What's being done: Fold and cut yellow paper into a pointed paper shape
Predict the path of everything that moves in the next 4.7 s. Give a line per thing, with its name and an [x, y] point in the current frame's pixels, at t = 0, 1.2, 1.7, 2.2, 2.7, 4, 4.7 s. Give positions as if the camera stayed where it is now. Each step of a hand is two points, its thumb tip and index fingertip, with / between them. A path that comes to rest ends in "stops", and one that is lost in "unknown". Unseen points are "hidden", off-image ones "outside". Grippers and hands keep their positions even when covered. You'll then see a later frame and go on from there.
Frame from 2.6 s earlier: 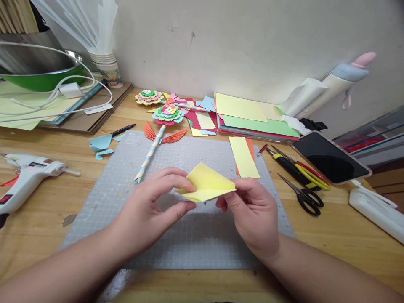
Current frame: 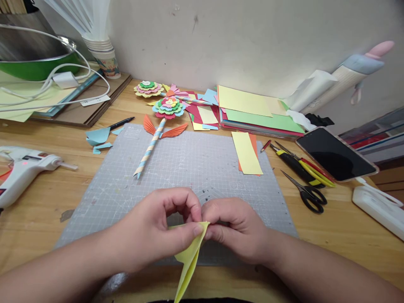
folded yellow paper square: [191, 251] [192, 246] [206, 207] [204, 190] [199, 228] [193, 217] [199, 224]
left hand: [206, 226]/[196, 231] [208, 224]/[200, 225] [198, 203]/[189, 207] [186, 190]/[181, 192] [193, 205]/[194, 208] [191, 198]/[197, 200] [198, 203]/[190, 205]
right hand: [198, 233]/[200, 245] [204, 230]/[216, 246] [221, 202]/[219, 209] [219, 196]/[219, 197] [207, 206]/[202, 214] [211, 192]/[205, 204] [210, 193]/[208, 207]

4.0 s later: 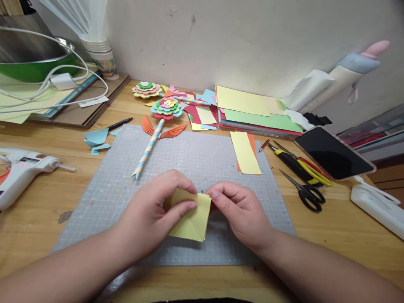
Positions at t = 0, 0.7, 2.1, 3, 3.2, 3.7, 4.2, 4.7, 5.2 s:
folded yellow paper square: [191, 217] [197, 224] [189, 224] [195, 208] [192, 212] [189, 230] [182, 256] [187, 264] [194, 220]
left hand: [189, 198]/[194, 201] [196, 203]/[188, 205] [193, 199]/[182, 208] [193, 203]/[184, 212] [192, 205]/[182, 219] [194, 209]/[188, 224] [197, 211]/[178, 225] [201, 220]/[185, 231] [190, 205]/[186, 214]
right hand: [209, 192]/[203, 204] [208, 193]/[206, 207] [209, 205]/[200, 213] [217, 200]/[212, 205] [206, 214]/[207, 223] [205, 229]/[217, 246] [203, 242]/[213, 245] [195, 228]/[206, 231] [207, 209]/[213, 222]

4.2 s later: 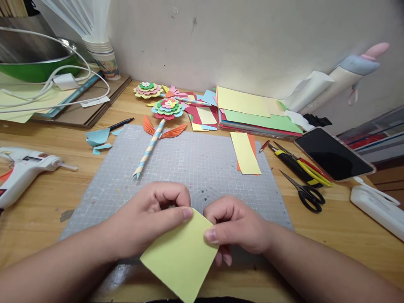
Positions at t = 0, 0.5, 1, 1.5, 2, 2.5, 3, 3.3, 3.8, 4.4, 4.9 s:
folded yellow paper square: [183, 254] [188, 262] [195, 219] [196, 214] [198, 220] [194, 223] [201, 217] [204, 194] [197, 192] [195, 194] [198, 201]
left hand: [197, 210]/[179, 223] [201, 219]/[186, 229] [191, 204]/[187, 213] [200, 216]/[203, 217] [195, 209]/[194, 220] [196, 219]/[208, 226] [182, 208]/[177, 218] [189, 193]/[187, 185] [196, 188]/[181, 204] [192, 183]/[182, 202] [194, 189]/[184, 204]
right hand: [204, 241]/[213, 244] [195, 226]/[206, 230] [208, 208]/[214, 221] [214, 220]/[201, 215] [209, 221]/[199, 222] [207, 230]/[193, 233] [217, 215]/[208, 216] [225, 183]/[222, 193] [213, 183]/[215, 201] [216, 178]/[222, 203] [214, 186]/[225, 210]

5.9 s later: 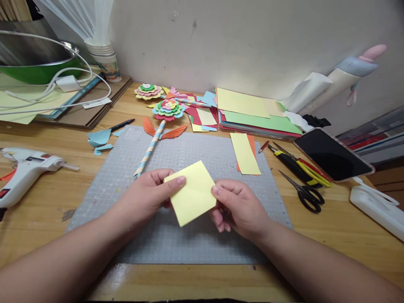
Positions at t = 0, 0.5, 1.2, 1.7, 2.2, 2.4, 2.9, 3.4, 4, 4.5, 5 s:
folded yellow paper square: [191, 194] [198, 176] [194, 180] [191, 181] [190, 182] [192, 179] [190, 182] [188, 181] [191, 178] [192, 200] [194, 207]
left hand: [192, 180]/[183, 193] [193, 197]/[195, 186] [198, 201]/[195, 203] [198, 207]/[192, 207] [202, 205]/[191, 211] [202, 203]/[194, 206] [195, 195]/[178, 203] [194, 196]/[183, 207] [195, 195]/[187, 202] [195, 203]/[192, 209] [198, 202]/[193, 214]
right hand: [208, 190]/[215, 209] [206, 187]/[207, 204] [198, 199]/[198, 212] [198, 196]/[200, 211] [197, 205]/[203, 217] [199, 200]/[206, 214] [196, 208]/[196, 216] [195, 202]/[197, 214] [203, 196]/[204, 204] [198, 205]/[195, 212] [198, 201]/[192, 209]

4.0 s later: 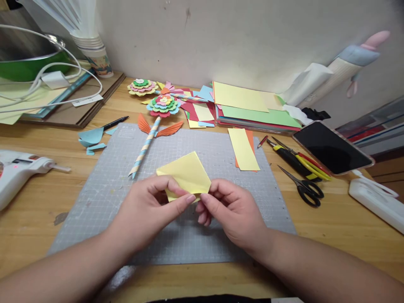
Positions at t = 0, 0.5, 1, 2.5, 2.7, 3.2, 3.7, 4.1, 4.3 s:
folded yellow paper square: [187, 177] [188, 199] [190, 207] [193, 221] [194, 222] [195, 227] [196, 228] [196, 231] [196, 232]
left hand: [191, 194]/[183, 201] [192, 203]/[189, 208] [194, 202]/[189, 214] [193, 202]/[190, 212] [192, 204]/[191, 214] [191, 208]/[190, 220] [193, 210]/[196, 219] [192, 212]/[191, 223] [190, 212]/[188, 223]
right hand: [199, 195]/[201, 203] [195, 204]/[192, 211] [195, 200]/[189, 209] [200, 202]/[199, 204] [199, 203]/[200, 206] [205, 206]/[201, 213] [202, 209]/[200, 213] stops

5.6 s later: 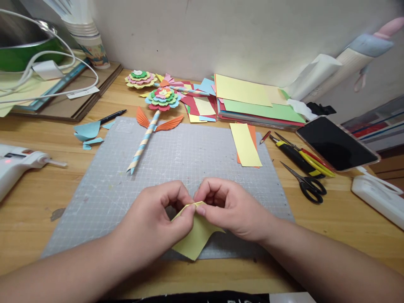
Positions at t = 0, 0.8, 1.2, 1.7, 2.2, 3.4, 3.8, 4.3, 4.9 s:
folded yellow paper square: [196, 232] [192, 226] [193, 227] [194, 230] [194, 236] [191, 225] [193, 225] [191, 229] [190, 210]
left hand: [195, 206]/[191, 216] [195, 198]/[188, 210] [194, 201]/[188, 215] [196, 201]/[191, 215] [199, 205]/[191, 220] [194, 192]/[188, 209] [198, 196]/[189, 210] [196, 198]/[189, 213] [190, 185]/[182, 197]
right hand: [188, 219]/[201, 207] [193, 207]/[200, 206] [194, 208]/[201, 209] [189, 219]/[202, 210] [190, 217]/[204, 213] [192, 201]/[201, 210] [191, 203]/[202, 212] [190, 214]/[203, 213] [197, 195]/[208, 202]

